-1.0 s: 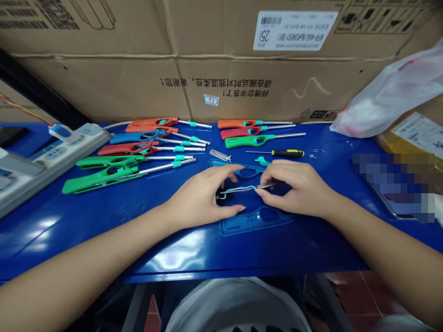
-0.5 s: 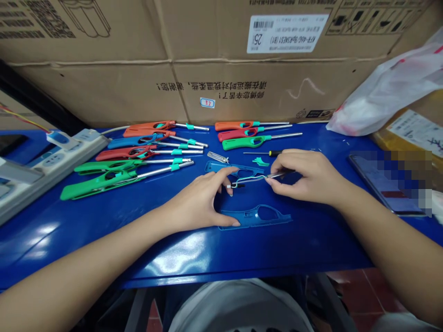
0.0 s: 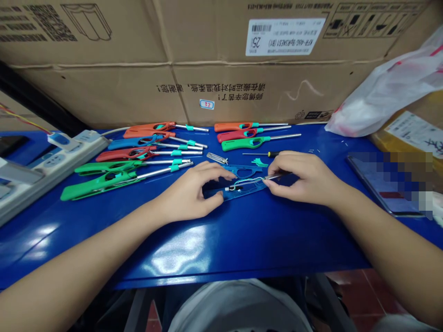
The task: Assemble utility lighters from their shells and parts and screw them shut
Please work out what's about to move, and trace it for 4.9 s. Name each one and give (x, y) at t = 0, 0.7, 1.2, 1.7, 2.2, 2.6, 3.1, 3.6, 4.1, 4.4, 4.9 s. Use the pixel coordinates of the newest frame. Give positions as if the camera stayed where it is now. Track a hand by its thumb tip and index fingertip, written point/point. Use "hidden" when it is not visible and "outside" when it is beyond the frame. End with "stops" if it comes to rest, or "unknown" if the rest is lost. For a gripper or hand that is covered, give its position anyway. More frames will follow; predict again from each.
metal nozzle tube with wires and igniter: (263, 179) (254, 189) (254, 190) (255, 191) (254, 190) (255, 188) (260, 185) (262, 183) (258, 188) stops
left hand: (224, 194)/(237, 180) (240, 199)/(253, 193) (244, 202)/(259, 194) (244, 204)/(260, 196) (245, 206)/(261, 195) (244, 211)/(252, 182) (231, 196)/(241, 183) stops
right hand: (267, 180)/(274, 181) (256, 194)/(260, 192) (254, 193)/(260, 191) (254, 196)/(259, 193) (255, 195)/(260, 193) (258, 188)/(263, 188) (263, 185)/(268, 185) (267, 181)/(270, 183) (262, 188)/(262, 191) stops

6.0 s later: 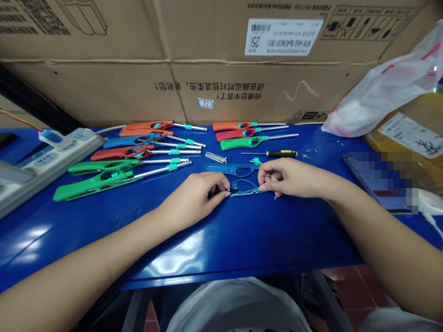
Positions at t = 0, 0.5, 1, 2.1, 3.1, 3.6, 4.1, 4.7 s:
teal plastic trigger: (256, 161) (256, 161) (256, 161) (256, 161) (256, 161) (256, 161) (262, 154) (242, 185)
left hand: (228, 192)/(229, 193) (228, 187)/(234, 185) (227, 188)/(236, 184) (231, 191)/(239, 186) (232, 186)/(239, 181) (231, 185)/(236, 181) stops
right hand: (258, 191)/(264, 188) (266, 190)/(259, 192) (262, 189)/(258, 190) (259, 196)/(259, 196) (255, 197)/(254, 190) (262, 166)/(262, 162) (268, 159)/(270, 162) (253, 189)/(256, 191)

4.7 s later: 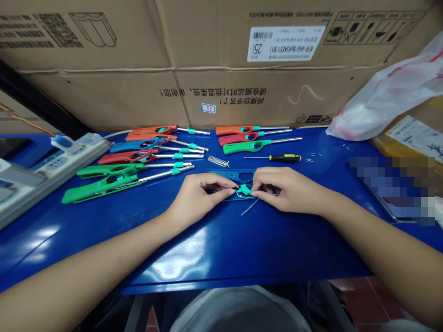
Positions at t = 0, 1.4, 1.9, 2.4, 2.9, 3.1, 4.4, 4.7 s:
left hand: (236, 192)/(237, 187) (238, 198)/(241, 185) (234, 200)/(244, 187) (235, 202)/(243, 191) (236, 204)/(244, 194) (236, 203)/(245, 195) (235, 202)/(247, 188) (236, 202)/(247, 188)
right hand: (255, 194)/(259, 196) (258, 192)/(260, 195) (258, 191)/(258, 195) (259, 195)/(256, 202) (257, 195)/(260, 201) (256, 196)/(259, 202) (256, 199)/(251, 204) (259, 198)/(256, 204)

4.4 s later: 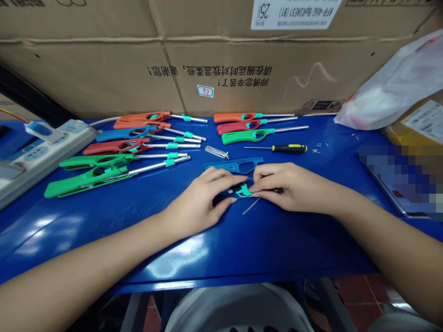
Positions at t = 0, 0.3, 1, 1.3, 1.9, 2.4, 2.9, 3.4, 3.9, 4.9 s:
metal nozzle tube with wires and igniter: (258, 198) (258, 198) (261, 195) (262, 194) (261, 195) (260, 194) (262, 187) (262, 187) (258, 187) (258, 187)
left hand: (234, 197)/(248, 182) (235, 197)/(248, 182) (234, 190)/(242, 187) (239, 200)/(244, 191) (237, 202)/(240, 190) (235, 197)/(248, 181) (232, 195)/(250, 180) (233, 194)/(247, 188) (234, 195)/(250, 188) (230, 197)/(245, 191)
right hand: (257, 194)/(251, 199) (260, 192)/(257, 199) (264, 191)/(261, 197) (265, 190)/(263, 196) (257, 192)/(261, 196) (251, 191)/(262, 188) (266, 184)/(268, 183) (266, 188)/(261, 190) (258, 189)/(258, 189) (261, 187)/(255, 191)

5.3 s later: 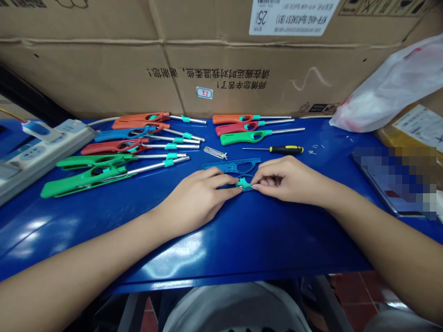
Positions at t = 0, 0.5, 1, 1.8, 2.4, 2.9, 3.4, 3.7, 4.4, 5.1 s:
metal nozzle tube with wires and igniter: (255, 187) (258, 186) (260, 186) (259, 187) (259, 188) (261, 190) (268, 189) (268, 189) (260, 190) (261, 187)
left hand: (228, 197)/(243, 191) (228, 197)/(243, 190) (227, 195)/(242, 190) (228, 196)/(243, 190) (228, 196)/(242, 191) (228, 196)/(243, 192) (233, 199)/(247, 192) (215, 172)/(219, 172) (204, 161)/(219, 149) (210, 157)/(215, 154)
right hand: (257, 186)/(254, 191) (266, 185)/(261, 185) (267, 186)/(262, 189) (265, 186)/(259, 189) (263, 185)/(260, 187) (262, 188)/(259, 189) (257, 177)/(258, 180) (260, 177)/(255, 176) (256, 197)/(253, 200) (256, 194)/(254, 197)

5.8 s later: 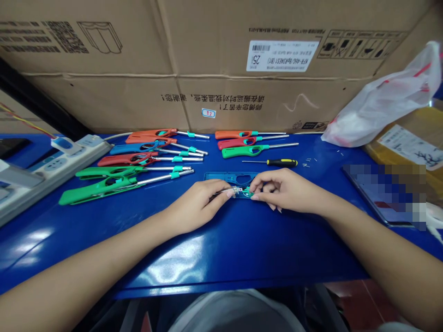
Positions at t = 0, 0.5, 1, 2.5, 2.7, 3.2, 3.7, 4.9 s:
left hand: (235, 193)/(235, 199) (234, 192)/(224, 209) (236, 195)/(229, 210) (238, 200)/(241, 199) (238, 200)/(242, 198) (239, 201)/(242, 198) (238, 200)/(242, 197) (238, 200)/(240, 194)

